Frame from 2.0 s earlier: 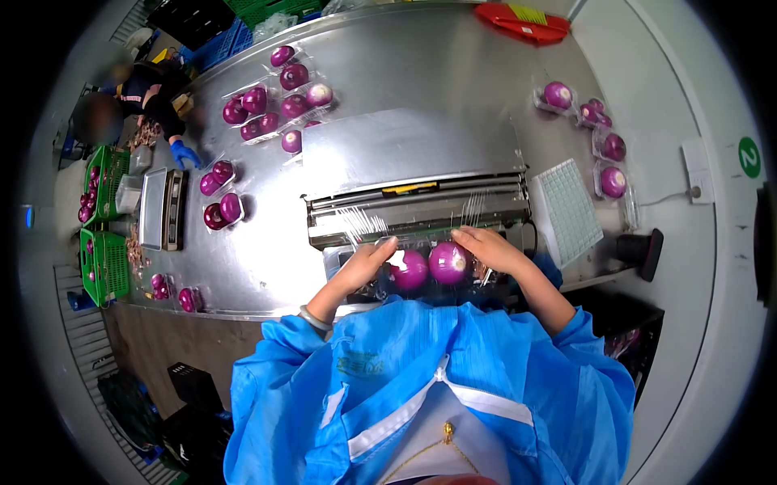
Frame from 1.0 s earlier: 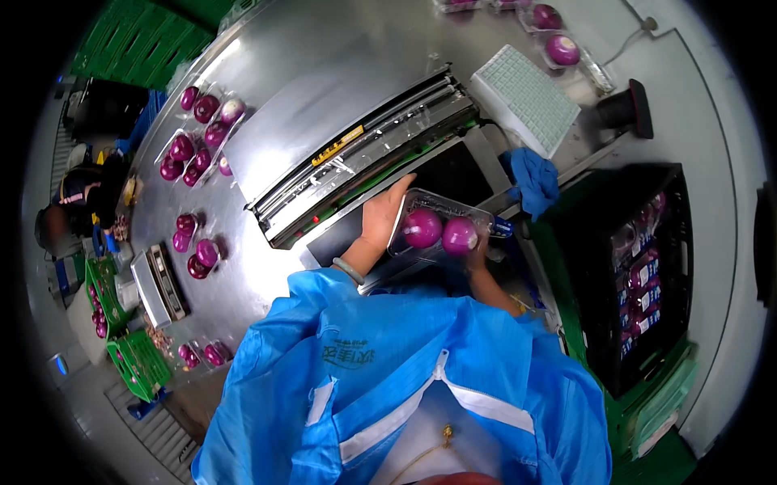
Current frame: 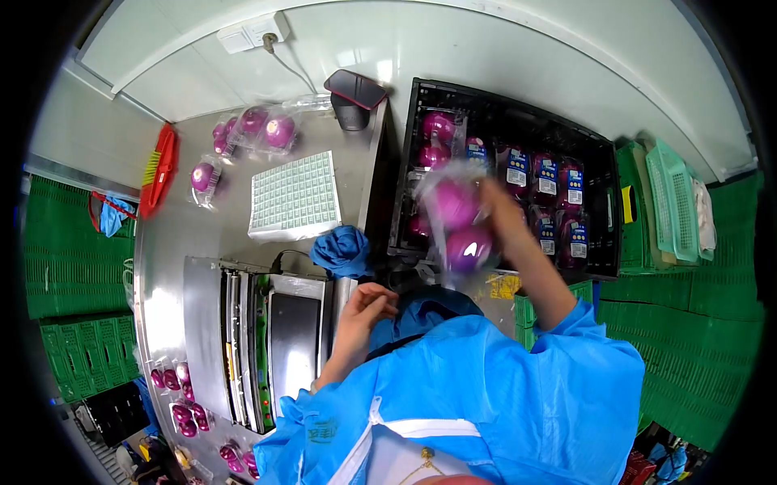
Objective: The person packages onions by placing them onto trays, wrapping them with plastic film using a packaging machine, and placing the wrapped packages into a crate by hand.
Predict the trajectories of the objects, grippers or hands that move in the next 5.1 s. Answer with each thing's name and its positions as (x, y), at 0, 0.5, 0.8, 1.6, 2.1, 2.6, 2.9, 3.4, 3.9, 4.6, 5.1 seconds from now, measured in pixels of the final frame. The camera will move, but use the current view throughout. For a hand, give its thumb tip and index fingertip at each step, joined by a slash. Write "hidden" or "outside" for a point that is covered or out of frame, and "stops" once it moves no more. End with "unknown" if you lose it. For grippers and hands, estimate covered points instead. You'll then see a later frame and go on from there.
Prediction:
clear tray of two red onions: (458, 224) (476, 158) stops
clear tray of two red onions: (251, 463) (251, 463) (251, 463) (251, 463) (263, 465) (216, 450) (190, 371) (190, 362) (190, 362) (198, 363) (278, 377)
clear plastic wrapping film: (246, 349) (246, 349) (246, 349) (246, 349) (246, 349) (246, 349) (246, 349) (253, 356) (184, 374) (227, 352) (263, 358)
left hand: (382, 300)/(383, 291) (367, 288)/(368, 285) (316, 320)/(318, 313) (279, 476)/(278, 479) (285, 468)/(285, 472) (240, 466)/(228, 460) (208, 394)/(204, 396) (237, 414)/(241, 417) (156, 428)/(160, 424) (183, 376)/(202, 369) (261, 391)/(275, 388)
right hand: (487, 184)/(467, 190) (492, 143)/(492, 138) (504, 119)/(510, 115) (229, 368)/(223, 363) (259, 394)/(254, 390) (222, 407)/(209, 401) (203, 350)/(190, 337) (225, 307)/(223, 297) (136, 307)/(142, 316) (179, 341)/(192, 332) (250, 352)/(267, 343)

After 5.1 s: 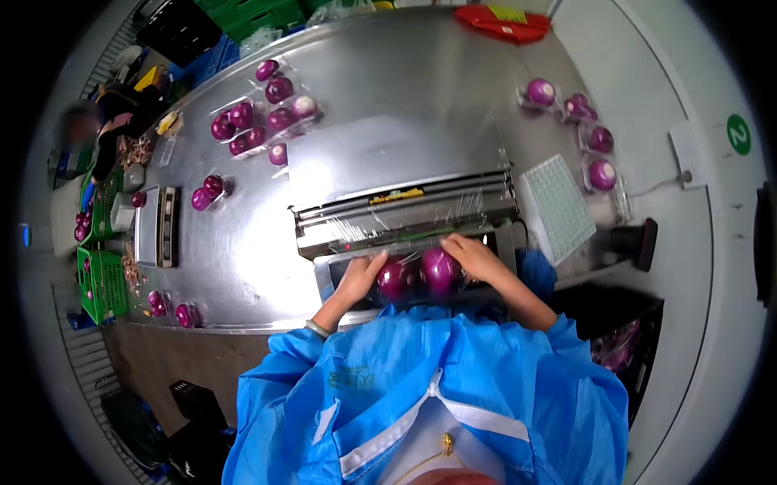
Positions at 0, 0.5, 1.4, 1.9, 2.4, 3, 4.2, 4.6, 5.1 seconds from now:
clear tray of two red onions: (418, 274) (429, 277) (481, 409) (577, 415) (573, 380) (584, 375) stops
clear tray of two red onions: (208, 193) (208, 193) (208, 193) (208, 193) (208, 193) (208, 193) (217, 218) (238, 224) (390, 151)
clear plastic wrapping film: (410, 233) (409, 210) stops
left hand: (381, 252)/(378, 258) (356, 265)/(350, 262) (506, 360)/(524, 356) (589, 392)/(601, 381) (585, 369)/(605, 363) (543, 338)/(551, 318) (222, 241)/(219, 244) (238, 257)/(231, 239) (354, 178)/(350, 177)
right hand: (446, 239)/(448, 245) (495, 267)/(500, 260) (480, 353)/(474, 344) (607, 407)/(597, 392) (593, 386)/(583, 376) (581, 381)/(592, 380) (463, 311)/(469, 297) (403, 251)/(394, 233) (441, 171)/(438, 137)

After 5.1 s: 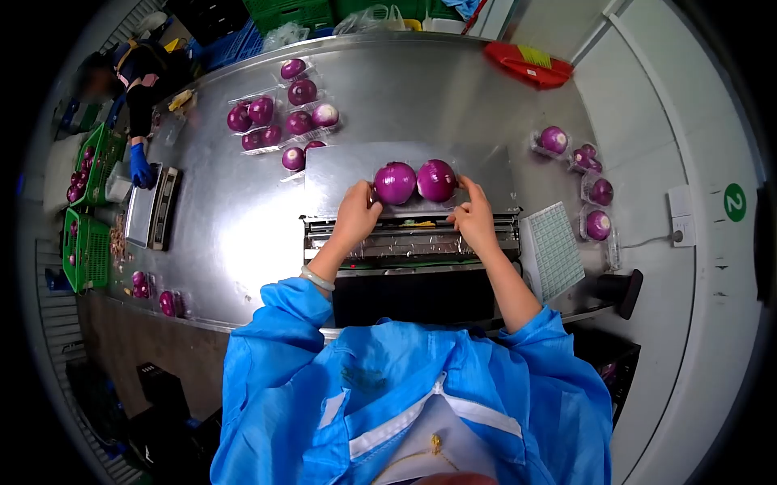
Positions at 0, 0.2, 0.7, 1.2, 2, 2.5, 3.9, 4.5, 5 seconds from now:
clear tray of two red onions: (415, 182) (417, 181) (417, 181) (413, 188) (419, 296) (424, 298) (488, 427) (577, 417) (580, 419)
clear plastic wrapping film: (413, 242) (413, 242) (417, 237) (413, 191) (417, 257) (424, 233) stops
left hand: (374, 201)/(370, 199) (330, 221)/(327, 214) (331, 219)/(331, 232) (382, 151)/(379, 159) (391, 271)/(383, 283) (363, 286)/(360, 282) (515, 431)/(522, 420) (570, 406)/(571, 406) (576, 411)/(577, 410)
right hand: (459, 209)/(461, 176) (492, 222)/(501, 205) (517, 227)/(514, 236) (440, 151)/(443, 163) (453, 272)/(451, 290) (490, 304)/(494, 299) (545, 448)/(541, 423) (596, 431)/(589, 422) (592, 434)/(589, 439)

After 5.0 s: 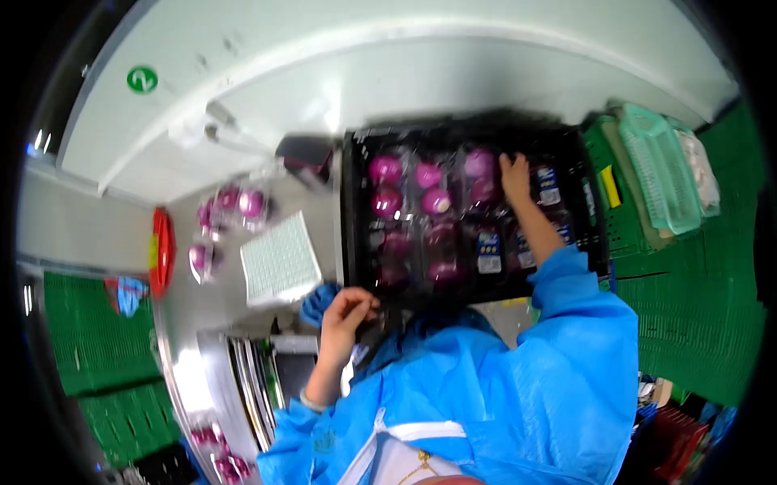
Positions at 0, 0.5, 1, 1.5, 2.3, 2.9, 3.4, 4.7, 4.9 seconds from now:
left hand: (368, 303)/(370, 299) (400, 310)/(391, 312) (406, 322)/(388, 319) (405, 321)/(388, 318) (406, 323)/(391, 318) (404, 318)/(395, 309) outside outside outside
right hand: (502, 155)/(515, 153) (489, 282)/(498, 265) (490, 287)/(497, 293) (490, 285)/(496, 291) (485, 283)/(493, 286) (484, 285)/(492, 289) stops

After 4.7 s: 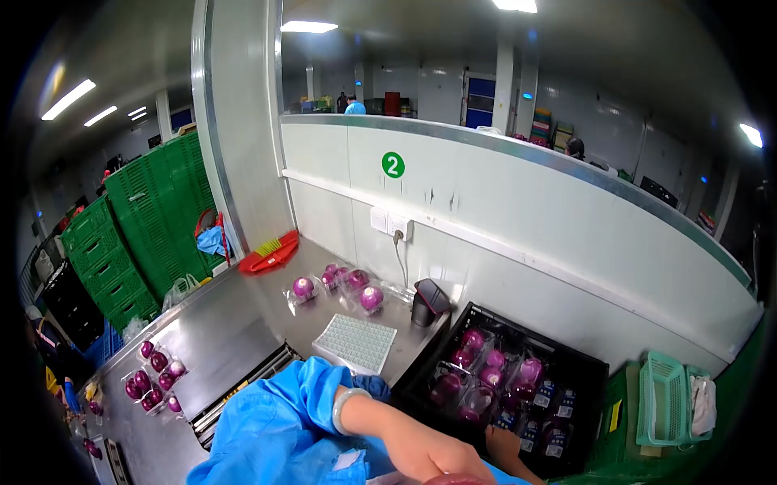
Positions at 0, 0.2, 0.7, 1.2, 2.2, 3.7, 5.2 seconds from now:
left hand: outside outside (524, 481)/(538, 474) (562, 469)/(568, 461) (618, 443)/(622, 434) (334, 436)/(337, 417) (134, 401)/(131, 400)
right hand: (490, 428)/(494, 439) (489, 428)/(494, 438) (480, 419)/(487, 429) (477, 411)/(482, 422) (479, 425)/(480, 435) (268, 370)/(267, 367) (250, 434)/(260, 435)

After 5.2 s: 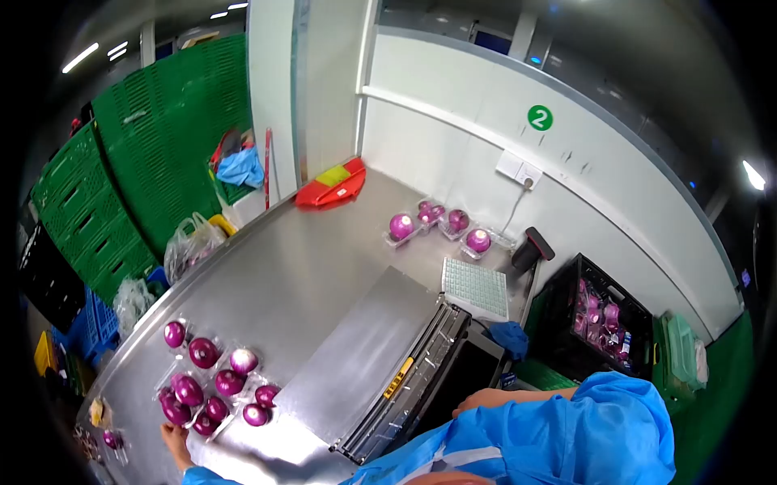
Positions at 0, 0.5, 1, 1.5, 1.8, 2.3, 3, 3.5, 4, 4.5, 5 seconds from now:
clear tray of two red onions: (181, 400) (182, 393) (183, 415) (248, 438) (309, 412) (364, 353) (382, 349) stops
left hand: (176, 423)/(171, 423) (176, 416)/(173, 411) (200, 430)/(202, 424) (257, 459)/(267, 452) (312, 457)/(308, 442) (365, 394)/(335, 379) (474, 422)/(462, 415) (529, 420)/(513, 415) (535, 428)/(527, 424) (384, 393)/(350, 392) (361, 391)/(335, 386)
right hand: (461, 425)/(458, 421) (466, 424)/(462, 417) (485, 419)/(479, 412) (502, 407)/(496, 401) (512, 397)/(506, 393) (494, 361)/(486, 355) (504, 365)/(489, 363) (519, 399)/(510, 408) (516, 405)/(510, 406) (443, 324)/(430, 313) (441, 335)/(425, 319)

